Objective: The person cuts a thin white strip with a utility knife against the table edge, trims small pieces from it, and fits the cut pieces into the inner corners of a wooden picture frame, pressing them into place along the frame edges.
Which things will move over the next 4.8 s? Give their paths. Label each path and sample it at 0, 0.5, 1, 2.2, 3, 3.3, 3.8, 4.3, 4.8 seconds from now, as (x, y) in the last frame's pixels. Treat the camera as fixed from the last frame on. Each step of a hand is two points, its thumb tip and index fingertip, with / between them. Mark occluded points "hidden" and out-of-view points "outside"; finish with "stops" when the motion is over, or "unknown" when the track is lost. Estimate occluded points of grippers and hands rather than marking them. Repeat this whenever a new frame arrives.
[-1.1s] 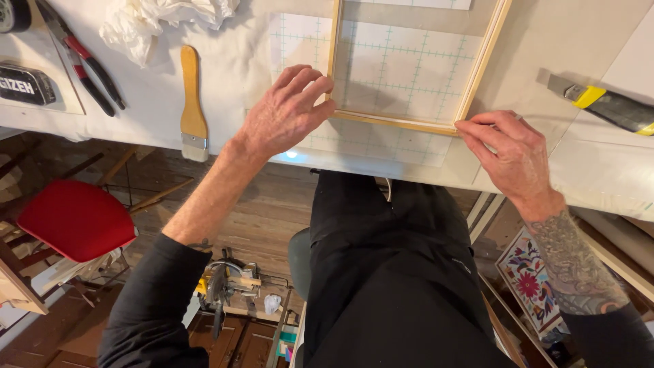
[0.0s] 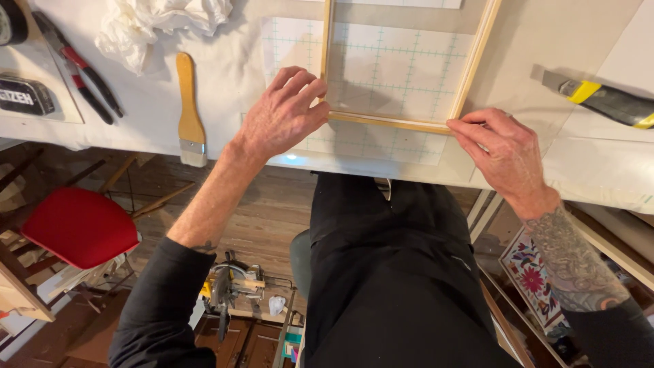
yellow and black utility knife: (600, 100) (600, 100) (604, 100) (531, 249) (446, 210) stops
left hand: (323, 118)/(319, 111) (427, 133)/(431, 130) (424, 133)/(430, 131) (427, 135)/(438, 132) stops
right hand: (457, 136)/(451, 123) (460, 137)/(458, 125) (579, 111)/(601, 69) (513, 236)/(542, 191) (433, 195)/(457, 167) (433, 191)/(458, 161) stops

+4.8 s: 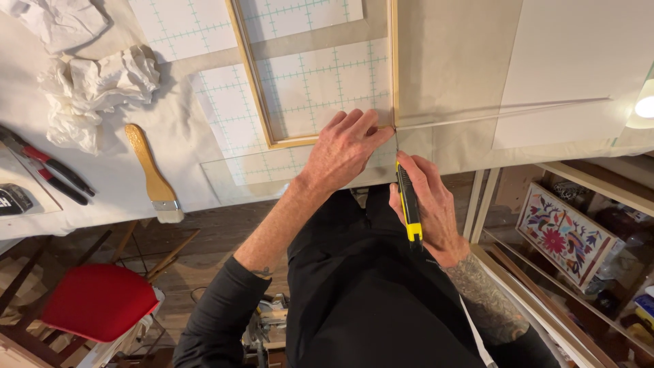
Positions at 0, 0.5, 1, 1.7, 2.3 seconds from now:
yellow and black utility knife: (409, 198) (409, 196) (409, 199) (488, 225) (440, 128)
right hand: (392, 186)/(402, 152) (393, 185)/(402, 151) (394, 183)/(402, 152) (460, 216)/(488, 193) (410, 137)/(426, 115)

